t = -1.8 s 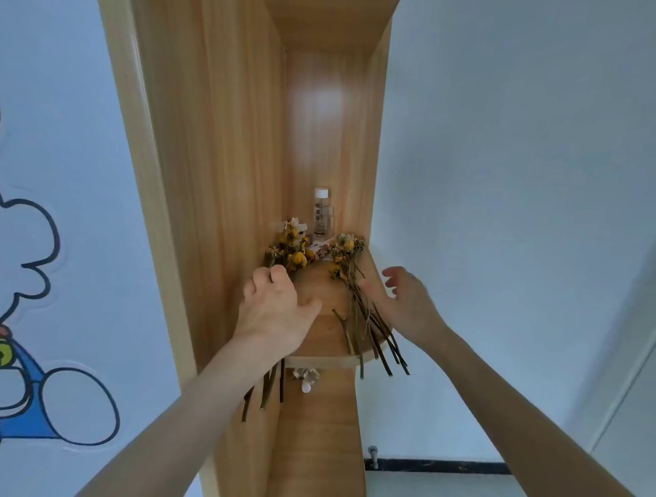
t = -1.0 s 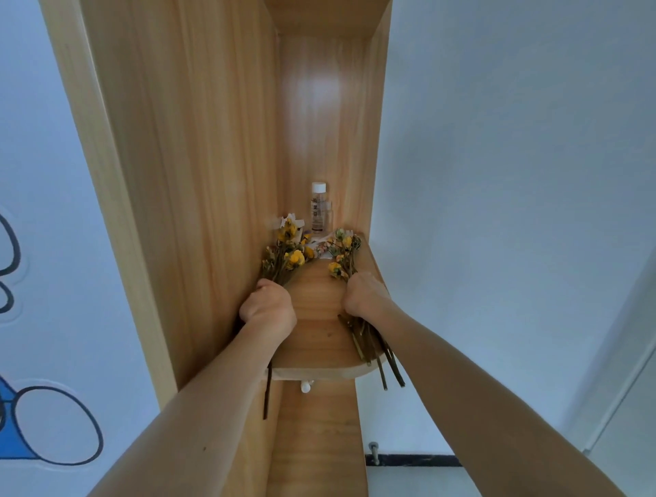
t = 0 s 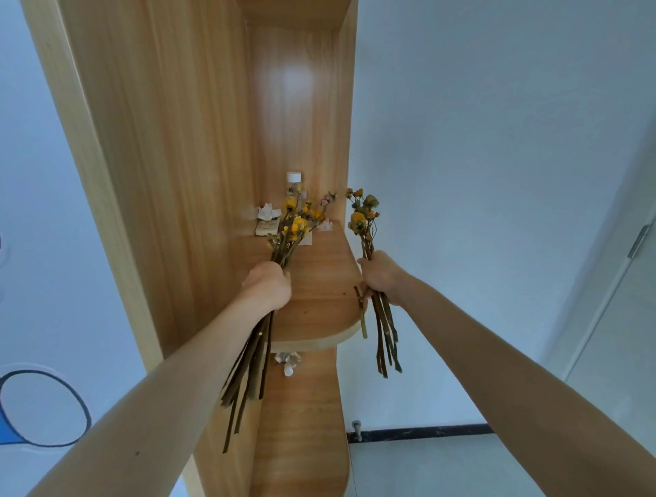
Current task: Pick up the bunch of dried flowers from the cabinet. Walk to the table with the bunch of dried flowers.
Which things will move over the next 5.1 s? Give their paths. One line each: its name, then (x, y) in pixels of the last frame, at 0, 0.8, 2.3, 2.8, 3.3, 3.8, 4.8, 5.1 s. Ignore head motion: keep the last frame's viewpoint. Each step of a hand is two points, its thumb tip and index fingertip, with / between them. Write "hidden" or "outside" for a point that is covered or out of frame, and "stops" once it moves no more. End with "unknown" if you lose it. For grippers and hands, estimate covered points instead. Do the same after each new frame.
thick bunch of dried yellow and pink flowers: (273, 273) (326, 490) outside outside hidden hidden hidden hidden
thin bunch of dried yellow flowers: (372, 268) (540, 492) outside hidden hidden hidden hidden hidden
left hand: (283, 270)/(273, 293) outside outside outside unknown
right hand: (363, 265)/(354, 270) outside outside unknown

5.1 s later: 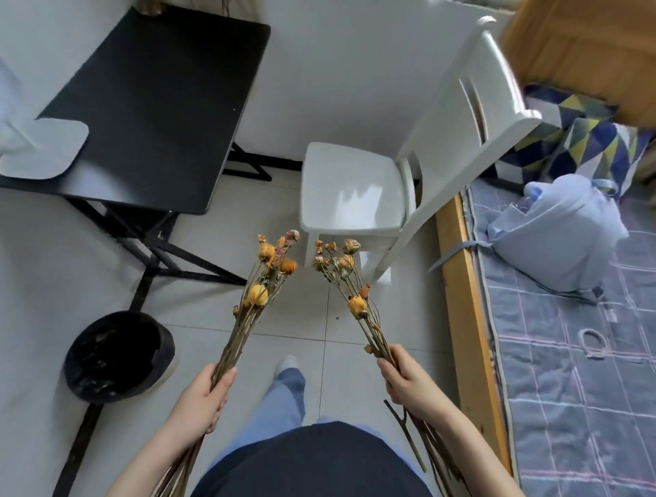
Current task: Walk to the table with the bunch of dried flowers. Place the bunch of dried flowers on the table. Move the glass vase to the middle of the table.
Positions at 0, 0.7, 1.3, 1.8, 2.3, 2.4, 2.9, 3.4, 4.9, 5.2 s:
thick bunch of dried yellow and pink flowers: (234, 346) (277, 207) (255, 142) (179, 119) (139, 90) (136, 83) (171, 38) (184, 46) (177, 45) (177, 45)
thin bunch of dried yellow flowers: (381, 346) (381, 187) (347, 125) (270, 93) (213, 62) (204, 53) (196, 20) (196, 39) stops
clear glass vase with petals: (150, 5) (150, 5) (150, 5) (150, 5) (150, 5) (150, 5) (150, 5) (150, 5) (150, 5) outside
left hand: (235, 371)/(232, 382) (286, 213)/(286, 222) (268, 142)/(268, 154) (189, 113)/(191, 124) (147, 79)/(152, 88) (145, 71)/(151, 81) (182, 28)/(189, 34) (190, 30)/(192, 40) outside outside
right hand: (378, 359)/(376, 363) (383, 185)/(381, 190) (349, 122)/(350, 120) (267, 88)/(266, 87) (204, 51)/(205, 54) (195, 42)/(194, 45) (194, 6)/(189, 8) (195, 26)/(193, 31) outside outside

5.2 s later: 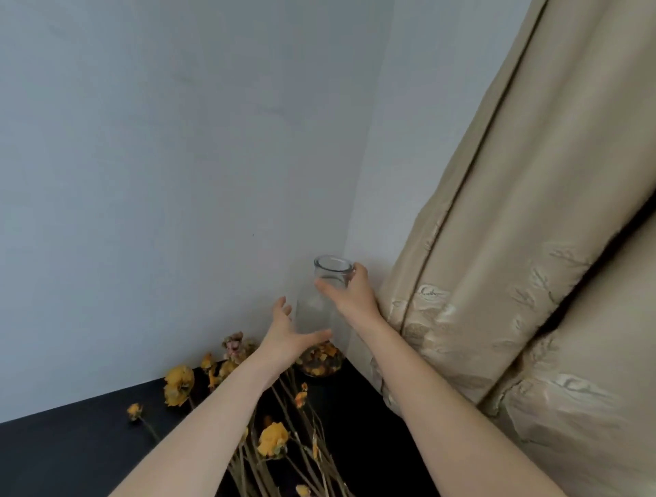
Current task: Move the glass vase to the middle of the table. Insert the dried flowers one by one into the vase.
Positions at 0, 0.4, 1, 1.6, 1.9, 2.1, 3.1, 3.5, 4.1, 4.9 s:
clear glass vase with petals: (326, 316) (326, 317) (288, 262) outside outside outside hidden hidden hidden hidden
large dried yellow rose: hidden hidden hidden hidden hidden hidden outside outside outside (333, 459)
left hand: (333, 329)/(283, 295) (346, 336)/(296, 295) (318, 287)/(254, 235) outside unknown
right hand: (314, 280)/(343, 264) (315, 283)/(337, 268) (265, 205)/(305, 181) unknown

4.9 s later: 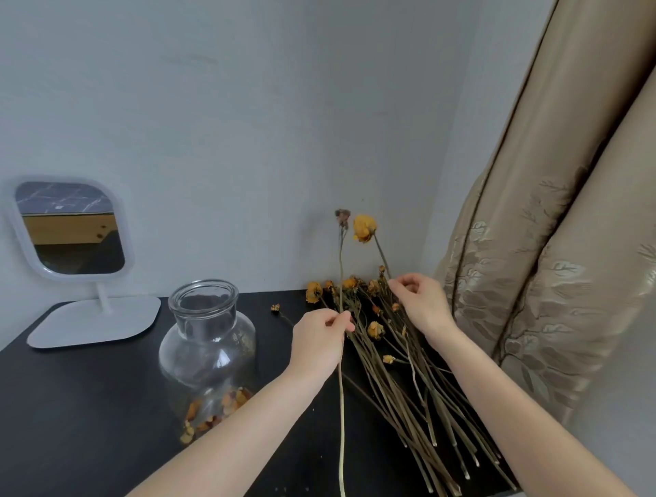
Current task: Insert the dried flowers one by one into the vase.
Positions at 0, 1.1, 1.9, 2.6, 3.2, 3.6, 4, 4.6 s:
clear glass vase with petals: (209, 361) (209, 361) (209, 361) (210, 374) (225, 362) stops
dried stem with pink rosebuds: (341, 343) (143, 108) (162, 242) (154, 240) stops
large dried yellow rose: (405, 307) (283, 184) (278, 218) (280, 174) (240, 241) (238, 285) (240, 274) (239, 284)
left hand: (343, 306)/(357, 326) (160, 148)/(177, 178) (186, 233)/(205, 248) (216, 342)/(222, 298) (250, 325)/(226, 288) (249, 323)/(233, 295) (250, 323)/(232, 297) (239, 329)/(212, 280)
right hand: (389, 278)/(389, 284) (282, 129)/(286, 146) (279, 163)/(275, 172) (319, 111)/(312, 128) (251, 211)/(246, 220) (238, 267)/(240, 274) (244, 229)/(243, 244) (241, 263)/(246, 262)

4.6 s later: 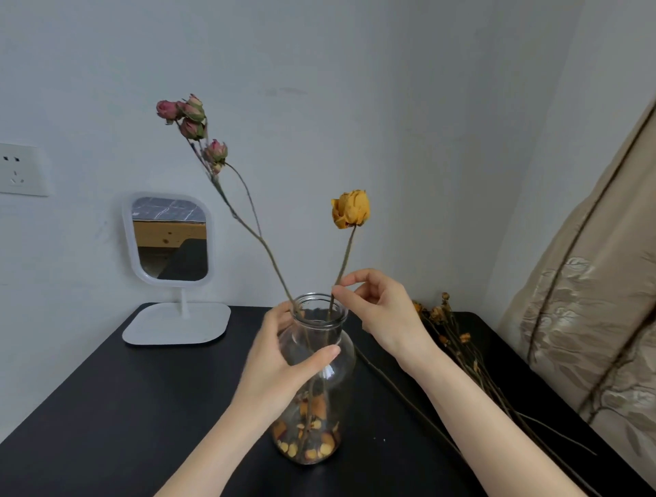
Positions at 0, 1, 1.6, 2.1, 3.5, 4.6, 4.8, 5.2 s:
long dried stem with small yellow bloom: (405, 400) (421, 416) (410, 404) (449, 339) (344, 220) (325, 288) (330, 267) (330, 267)
short dried stem with small orange bud: hidden (467, 407) (468, 388) (480, 351) (397, 339) (393, 344) (392, 341) (395, 292)
left hand: (338, 352)/(304, 299) (411, 387)/(397, 395) (397, 359)/(387, 366) (445, 315)/(447, 334) (336, 233)/(347, 252) (313, 277)/(304, 281) (325, 283)/(310, 280) (342, 347)/(303, 312)
right hand: (333, 285)/(337, 284) (424, 378)/(436, 378) (440, 357)/(447, 373) (465, 299)/(462, 313) (400, 254)/(392, 272) (397, 264)/(389, 281) (398, 259)/(390, 275) (426, 223)/(414, 235)

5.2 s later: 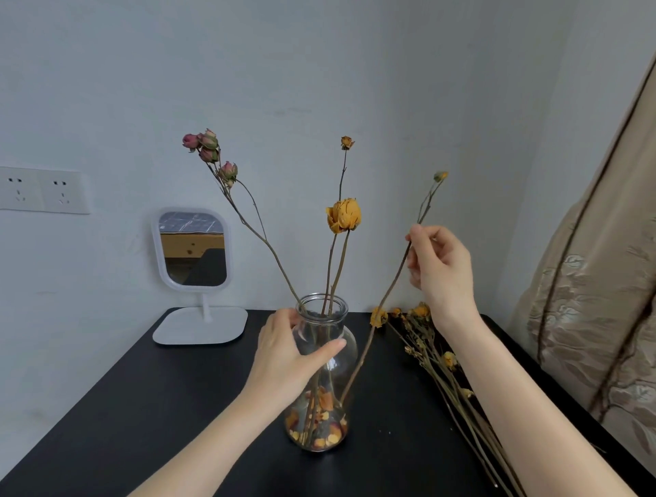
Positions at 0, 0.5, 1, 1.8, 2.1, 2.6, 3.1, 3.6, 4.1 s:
clear glass vase with petals: (320, 374) (317, 362) (317, 360) (317, 365) (317, 361) stops
short dried stem with small orange bud: (390, 290) (398, 225) (324, 295) (307, 308) (313, 301) (328, 311) (320, 326) (318, 326) (315, 321)
left hand: (344, 341)/(310, 310) (342, 325)/(326, 306) (341, 323)/(327, 301) (340, 323)/(321, 300) (340, 324)/(323, 302) (340, 323)/(326, 302) (340, 323)/(326, 301) (340, 323)/(327, 301) (317, 404)/(309, 386)
right hand: (416, 226)/(406, 237) (441, 176)/(428, 188) (319, 270)/(324, 281) (297, 272)/(304, 272) (307, 266)/(306, 268) (326, 287)/(326, 291) (320, 303)/(321, 300) (324, 303)/(324, 297) (410, 316)/(406, 321)

